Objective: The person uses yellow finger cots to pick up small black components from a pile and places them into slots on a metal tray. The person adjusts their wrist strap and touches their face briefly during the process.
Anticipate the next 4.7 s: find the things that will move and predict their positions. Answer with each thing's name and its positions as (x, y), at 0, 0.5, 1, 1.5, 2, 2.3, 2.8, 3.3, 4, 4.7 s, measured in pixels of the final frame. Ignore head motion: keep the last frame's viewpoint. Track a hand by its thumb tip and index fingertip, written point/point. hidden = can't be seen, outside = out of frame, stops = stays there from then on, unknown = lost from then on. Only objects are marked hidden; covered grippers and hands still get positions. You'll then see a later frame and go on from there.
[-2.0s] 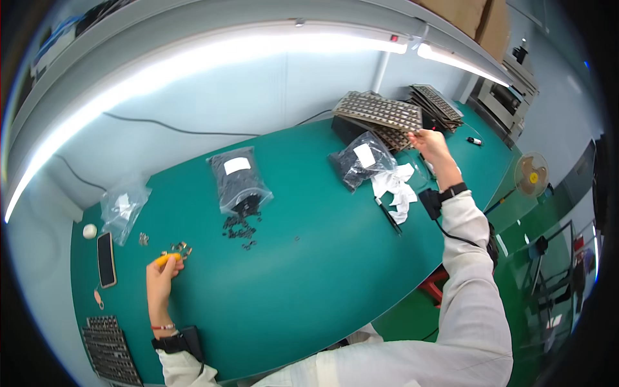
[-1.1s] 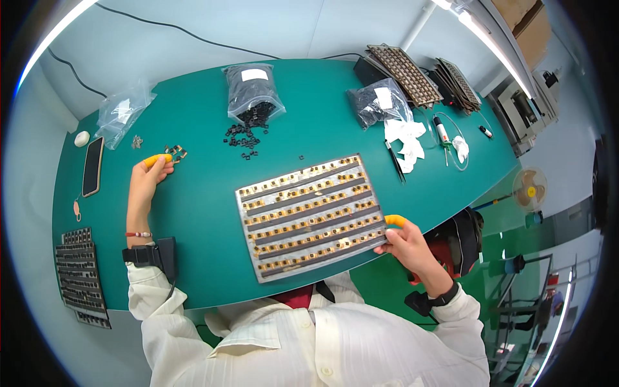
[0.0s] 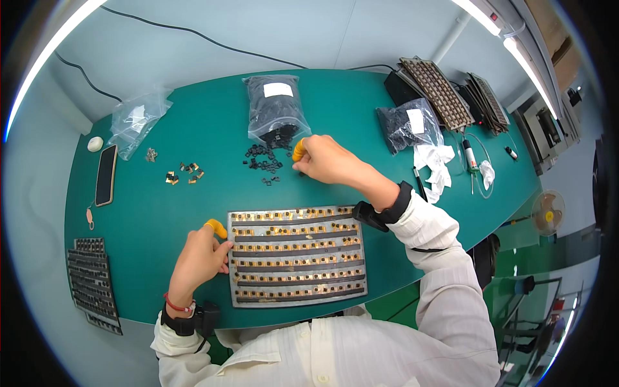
small black square component: hidden hidden hidden (239, 195) (239, 195) (239, 195) (239, 195) (234, 191) (235, 214) (238, 223)
small black square component: hidden hidden hidden hidden hidden (302, 188) (302, 188) (299, 187) (376, 185) (354, 203)
left hand: (231, 242)/(220, 245) (230, 231)/(224, 230) (254, 163)/(252, 158) (237, 196)/(235, 183) (230, 189)/(225, 180) (230, 199)/(228, 187) (236, 195)/(234, 189) (229, 194)/(226, 189) (232, 217)/(229, 210) (239, 227)/(219, 238)
right hand: (298, 169)/(301, 161) (286, 159)/(276, 144) (324, 153)/(318, 144) (302, 168)/(294, 160) (301, 186)/(304, 176) (307, 190)/(308, 180) (311, 188)/(311, 181) (304, 188)/(306, 182) (381, 187)/(382, 180) (359, 206)/(361, 199)

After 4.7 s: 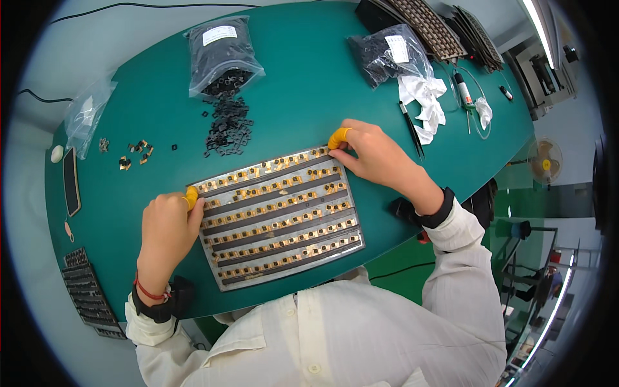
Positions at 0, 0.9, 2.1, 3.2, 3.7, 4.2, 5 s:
small black square component: (174, 147) (177, 152) (186, 166) (185, 163) (207, 183) (204, 200) hidden
left hand: (200, 202)/(181, 219) (177, 156)/(172, 145) (187, 169)/(180, 163) (179, 166)/(173, 163) (202, 185)/(197, 179) (209, 205)/(185, 219) (224, 154)/(219, 145)
right hand: (336, 153)/(337, 144) (336, 160)/(353, 159) (341, 160)/(357, 150) (222, 155)/(222, 148) (298, 134)/(297, 125) (328, 150)/(327, 142) (314, 155)/(333, 151)

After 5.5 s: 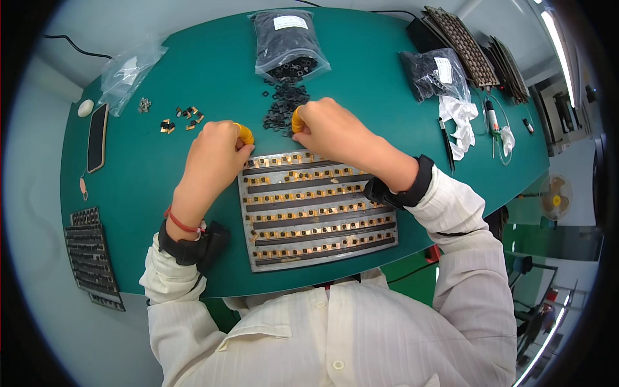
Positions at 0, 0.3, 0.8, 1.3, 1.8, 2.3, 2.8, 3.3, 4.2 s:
left hand: (248, 148)/(242, 143) (253, 154)/(251, 148) (264, 168)/(246, 169) (265, 174)/(243, 178) (281, 141)/(276, 132) (254, 139)/(250, 132) (267, 142)/(263, 136) (272, 159)/(267, 152) (275, 177)/(246, 186)
right hand: (299, 137)/(301, 127) (306, 139)/(310, 134) (372, 147)/(375, 139) (363, 162)/(375, 166) (362, 161)/(377, 166) (294, 139)/(297, 127) (305, 138)/(304, 130) (312, 136)/(312, 129) (354, 152)/(359, 147)

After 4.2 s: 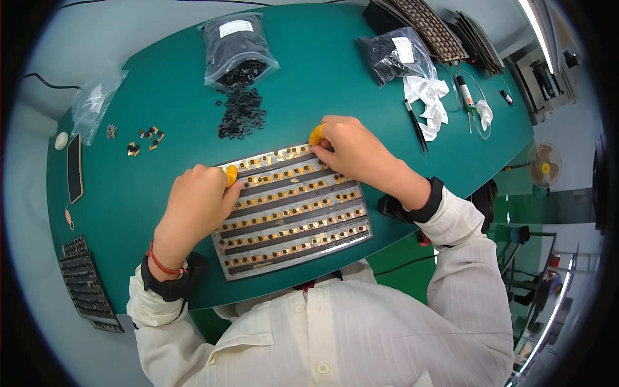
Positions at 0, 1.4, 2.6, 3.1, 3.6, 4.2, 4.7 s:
left hand: (239, 184)/(212, 197) (222, 145)/(216, 145) (245, 166)/(236, 162) (256, 175)/(229, 184) (225, 130)/(221, 111) (177, 34)/(153, 18) (174, 24)/(145, 13)
right hand: (315, 148)/(321, 142) (269, 137)/(265, 131) (308, 132)/(308, 128) (307, 153)/(316, 148) (310, 158)/(320, 154) (185, 239)/(174, 206) (190, 233)/(175, 195)

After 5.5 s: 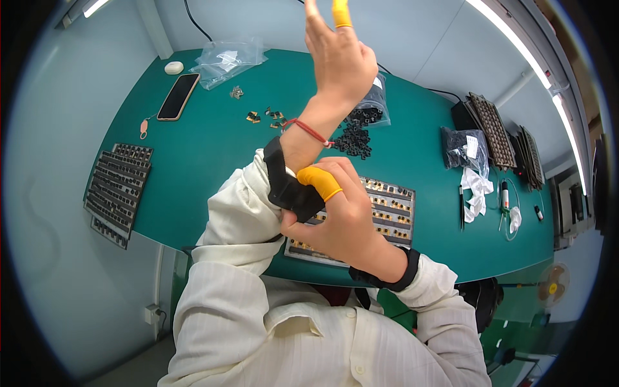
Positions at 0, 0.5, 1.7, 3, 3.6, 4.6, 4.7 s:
left hand: (359, 43)/(335, 5) (405, 153)/(417, 137) (353, 75)/(346, 57) (323, 120)/(328, 102) (325, 151)/(319, 142) (324, 156)/(322, 150) (324, 156)/(321, 150)
right hand: (294, 210)/(303, 179) (378, 174)/(387, 155) (319, 162)/(315, 137) (367, 156)/(368, 138) (402, 181)/(402, 176) (370, 168)/(371, 162) (367, 168)/(368, 162)

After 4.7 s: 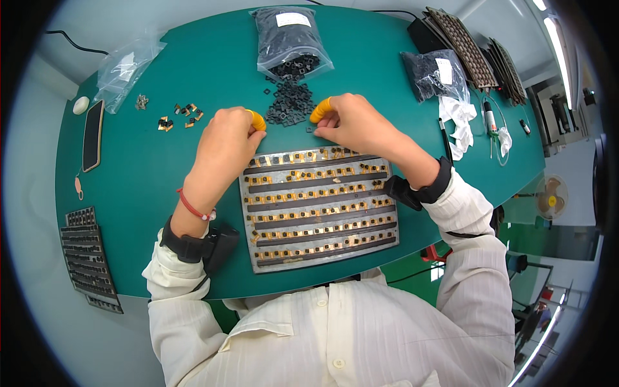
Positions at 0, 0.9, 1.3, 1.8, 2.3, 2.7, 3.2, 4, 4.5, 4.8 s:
left hand: (260, 134)/(255, 128) (241, 178)/(238, 170) (244, 188)/(230, 188) (248, 198)/(228, 209) (246, 190)/(223, 196) (262, 137)/(254, 126) (261, 134)/(254, 132) (262, 138)/(256, 132) (250, 180)/(244, 175) (256, 189)/(238, 191)
right hand: (318, 131)/(318, 122) (380, 150)/(381, 141) (376, 173)/(378, 164) (381, 170)/(383, 161) (375, 171)/(378, 165) (375, 183)/(394, 189) (318, 127)/(320, 117) (306, 135)/(307, 128) (316, 136)/(318, 128) (389, 163)/(391, 154)

